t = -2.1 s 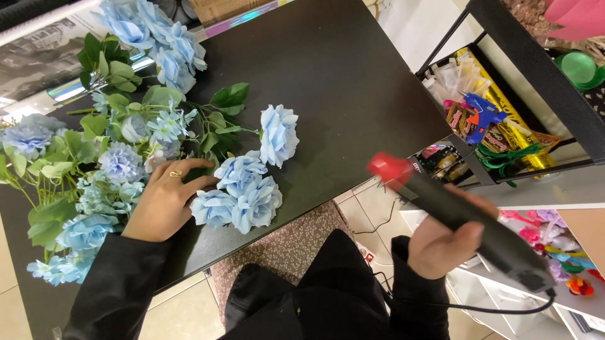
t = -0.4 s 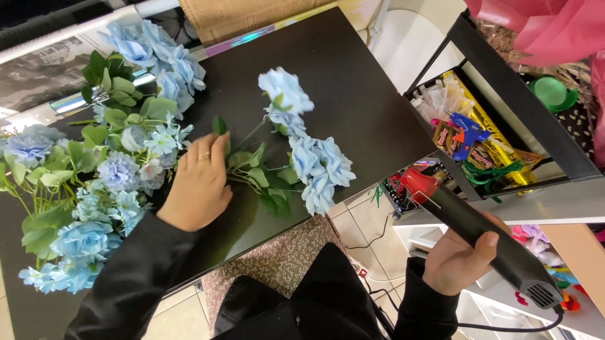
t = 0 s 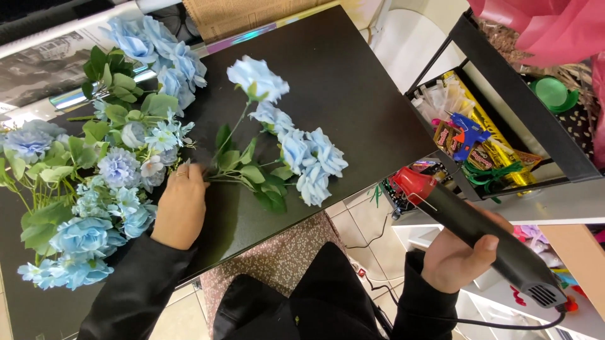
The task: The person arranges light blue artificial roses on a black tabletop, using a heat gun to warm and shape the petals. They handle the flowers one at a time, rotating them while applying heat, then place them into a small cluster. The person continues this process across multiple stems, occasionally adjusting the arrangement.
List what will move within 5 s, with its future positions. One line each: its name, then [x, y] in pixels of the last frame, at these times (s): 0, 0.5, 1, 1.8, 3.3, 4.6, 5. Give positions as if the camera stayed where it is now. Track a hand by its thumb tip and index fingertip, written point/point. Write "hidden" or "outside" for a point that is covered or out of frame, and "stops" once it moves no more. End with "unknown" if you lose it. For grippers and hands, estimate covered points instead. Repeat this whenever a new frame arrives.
light blue artificial rose bunch: [269, 144] [255, 63] [272, 83] [270, 97] [269, 103] [271, 96] [261, 87]
black heat gun with red nozzle: [479, 234] [427, 228] [372, 224] [379, 244] [382, 235] [400, 226] [401, 220]
left hand: [205, 184]/[205, 172] [229, 150]/[229, 138] [228, 155]/[229, 152] [229, 153]/[231, 155] [225, 154]/[229, 152] [229, 153]/[229, 153] [220, 152]/[223, 148]
right hand: [490, 238]/[487, 218] [422, 242]/[444, 212] [358, 237]/[385, 202] [360, 251]/[382, 214] [358, 234]/[377, 207] [383, 227]/[411, 206] [386, 216]/[425, 209]

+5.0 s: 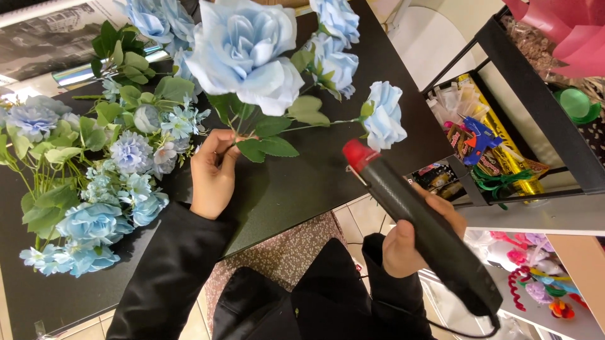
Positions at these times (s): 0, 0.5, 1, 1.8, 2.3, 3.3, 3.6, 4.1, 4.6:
light blue artificial rose bunch: [284, 80] [285, 86] [278, 66] [255, 59] [269, 72] [257, 93] [251, 101] [253, 116] [256, 118]
black heat gun with red nozzle: [423, 225] [449, 232] [423, 236] [442, 228] [434, 228] [410, 218] [409, 223] [389, 240] [351, 249]
left hand: [236, 145]/[240, 141] [230, 142]/[238, 132] [225, 141]/[236, 131] [225, 141]/[234, 124] [234, 138]/[240, 142] [247, 153]/[232, 178] [255, 162]/[237, 183] [253, 165]/[240, 184] [243, 183]/[235, 197]
right hand: [407, 220]/[448, 215] [446, 229]/[470, 218] [411, 237]/[436, 217] [455, 242]/[453, 213] [447, 239]/[450, 209] [397, 224]/[422, 200] [400, 239]/[425, 207] [377, 263]/[397, 217] [315, 263]/[349, 228]

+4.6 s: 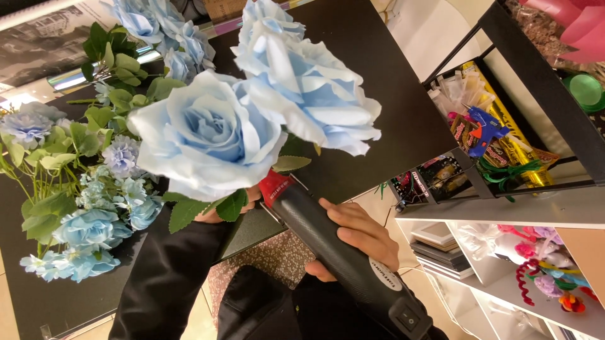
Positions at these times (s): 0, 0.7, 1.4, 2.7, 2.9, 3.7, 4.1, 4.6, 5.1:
light blue artificial rose bunch: [251, 115] [273, 128] [269, 117] [264, 95] stops
black heat gun with red nozzle: [342, 253] [337, 247] [380, 246] [334, 242] [335, 241] stops
left hand: [239, 182]/[232, 196] [241, 191]/[237, 203] [239, 194]/[240, 203] [244, 175]/[253, 181] [243, 176]/[251, 185] [243, 174]/[254, 181] stops
right hand: [306, 268]/[340, 232] [294, 246]/[329, 209] [362, 268]/[404, 236] [299, 253]/[337, 229] [299, 250]/[338, 229] [306, 256]/[340, 227] [302, 250]/[342, 228] stops

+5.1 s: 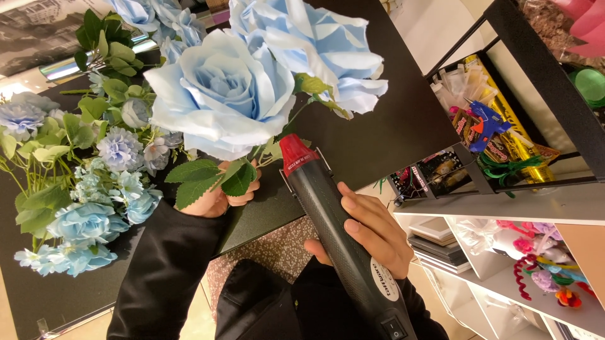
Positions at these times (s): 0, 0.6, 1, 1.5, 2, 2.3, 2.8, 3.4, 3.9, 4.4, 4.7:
light blue artificial rose bunch: [260, 90] [259, 90] [259, 89] [258, 87] [257, 86] [257, 84] [259, 80] [273, 82] [253, 68] [241, 64] [239, 68]
black heat gun with red nozzle: [342, 236] [343, 236] [343, 236] [353, 241] [418, 245] [388, 256] [372, 260] [418, 258] [420, 257] [415, 256] [410, 253]
left hand: [246, 166]/[253, 172] [244, 166]/[256, 171] [243, 167]/[255, 171] [243, 164]/[255, 169] [247, 168]/[247, 175] [247, 168]/[237, 177] [244, 163]/[241, 178] [244, 146]/[217, 168] [242, 146]/[217, 169] [244, 145]/[213, 168] [238, 141]/[209, 165]
right hand: [305, 246]/[347, 224] [305, 248]/[348, 225] [305, 250]/[346, 226] [315, 253]/[357, 228] [410, 279]/[448, 253] [381, 288]/[417, 253] [363, 294]/[393, 251] [421, 307]/[456, 268] [424, 297]/[453, 258] [418, 295]/[446, 254] [410, 285]/[437, 248]

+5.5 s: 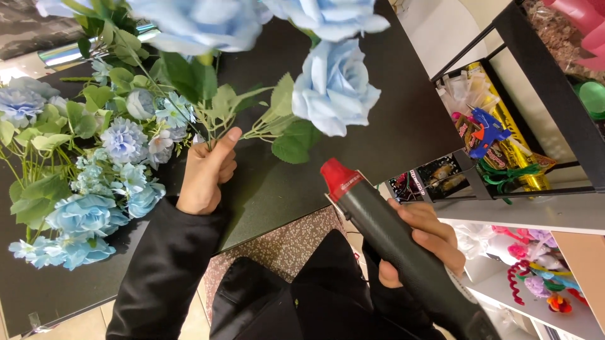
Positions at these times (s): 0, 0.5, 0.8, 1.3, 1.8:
light blue artificial rose bunch: [241, 66] [226, 76] [211, 82] stops
black heat gun with red nozzle: [406, 253] [423, 250] [419, 257] [386, 259] [391, 257]
right hand: [388, 270]/[420, 236] [410, 267]/[436, 233] [405, 272]/[434, 235] [349, 257]/[376, 228] [363, 265]/[394, 239]

